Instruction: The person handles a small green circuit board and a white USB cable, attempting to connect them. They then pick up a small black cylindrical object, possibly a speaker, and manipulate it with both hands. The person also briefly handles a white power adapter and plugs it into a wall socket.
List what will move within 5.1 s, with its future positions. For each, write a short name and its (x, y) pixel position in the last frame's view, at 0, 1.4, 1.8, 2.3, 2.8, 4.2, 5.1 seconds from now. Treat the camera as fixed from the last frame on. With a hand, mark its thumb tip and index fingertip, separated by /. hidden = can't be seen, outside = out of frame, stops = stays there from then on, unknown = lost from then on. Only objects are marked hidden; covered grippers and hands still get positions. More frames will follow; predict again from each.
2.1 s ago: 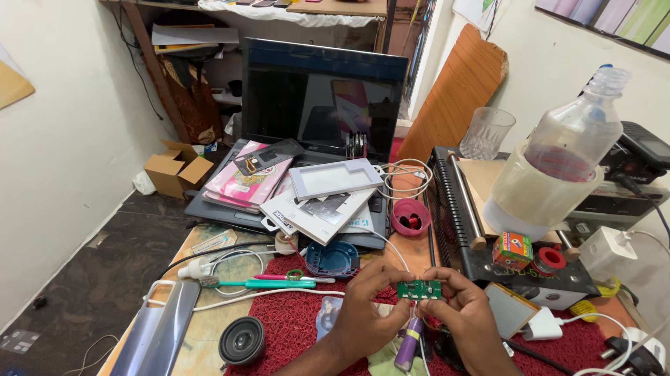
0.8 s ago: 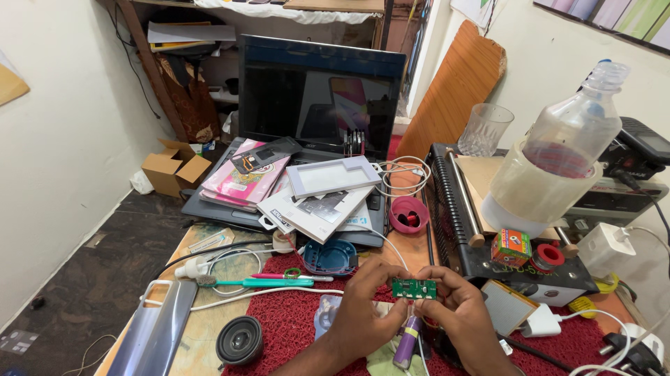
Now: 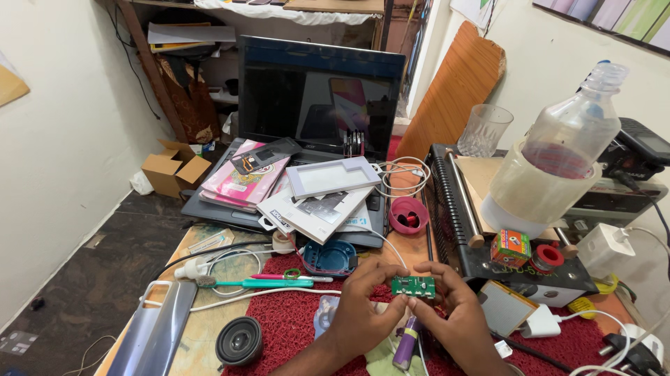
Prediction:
small green circuit board: (414, 286) (424, 290) stops
left hand: (403, 299)/(404, 275) (413, 307)/(415, 278) (414, 310)/(418, 282) stops

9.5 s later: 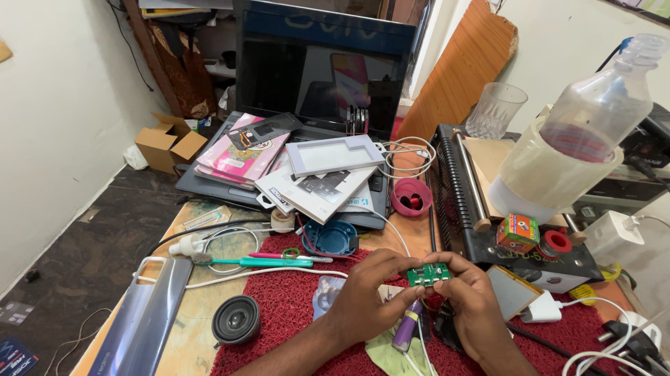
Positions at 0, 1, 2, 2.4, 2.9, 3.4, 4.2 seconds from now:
small green circuit board: (428, 274) (432, 280) (422, 273) (431, 274) (431, 276) (432, 275) (422, 260)
left hand: (420, 296)/(420, 263) (422, 298)/(425, 266) (414, 293)/(416, 260) (423, 292)/(421, 263) (424, 294)/(422, 264) (423, 293)/(423, 263) (410, 264)/(406, 257)
right hand: (439, 285)/(426, 263) (439, 289)/(428, 269) (430, 287)/(422, 267) (442, 288)/(432, 263) (440, 288)/(432, 266) (441, 288)/(432, 265) (444, 269)/(428, 270)

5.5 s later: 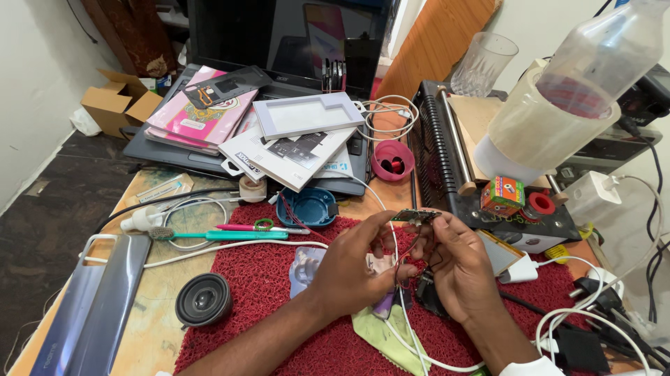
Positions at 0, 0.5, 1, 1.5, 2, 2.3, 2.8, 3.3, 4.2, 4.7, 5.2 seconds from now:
small green circuit board: (416, 216) (390, 215) (368, 204) (376, 210) (376, 204) (380, 204) (373, 203) (367, 197) (375, 206) (381, 209) (381, 210)
purple cylindrical battery: (384, 305) (386, 292) (383, 291) (384, 292) (383, 294) (385, 298) (385, 297) (385, 295) stops
white USB cable: hidden hidden hidden hidden hidden outside (415, 330) (405, 207) (407, 232) (403, 234) (399, 234)
left hand: (412, 275)/(398, 217) (380, 231)/(385, 225) (357, 215)/(372, 207) (364, 221)/(375, 213) (368, 216)/(377, 212) (372, 215)/(386, 203) (365, 207)/(378, 197) (373, 208)/(382, 198) (381, 225)/(383, 216) (382, 230)/(387, 216) (383, 230)/(388, 219)
right hand: (441, 220)/(422, 218) (415, 230)/(403, 225) (436, 258)/(425, 263) (448, 276)/(455, 283) (444, 278)/(430, 282) outside (404, 345)/(397, 338) (411, 210)/(406, 207) (408, 233)/(409, 231) (404, 238)/(406, 234) (400, 240)/(400, 235)

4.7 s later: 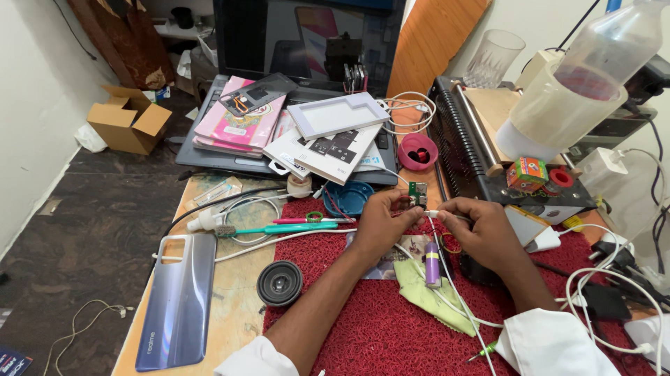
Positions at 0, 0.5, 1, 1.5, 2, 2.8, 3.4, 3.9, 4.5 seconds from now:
small green circuit board: (418, 194) (419, 195) (429, 205) (435, 209) (408, 218) (404, 228) (406, 230) (412, 230) (407, 238)
white USB cable: (439, 214) (435, 214) (449, 209) (455, 203) (444, 212) (444, 221) (440, 222) (441, 218) (428, 228)
left hand: (421, 212)/(423, 200) (422, 211)/(425, 202) (432, 224)/(428, 188) (444, 232)/(442, 188) (421, 211)/(425, 211) (421, 220)/(423, 217) (419, 220)/(428, 213) (419, 208)/(427, 197) (413, 219)/(419, 210)
right hand: (441, 216)/(441, 213) (437, 219)/(435, 215) (450, 211)/(446, 204) (460, 212)/(459, 200) (437, 219)/(437, 204) (432, 228)/(431, 205) (435, 231)/(429, 207) (436, 228)/(436, 213) (423, 234)/(419, 221)

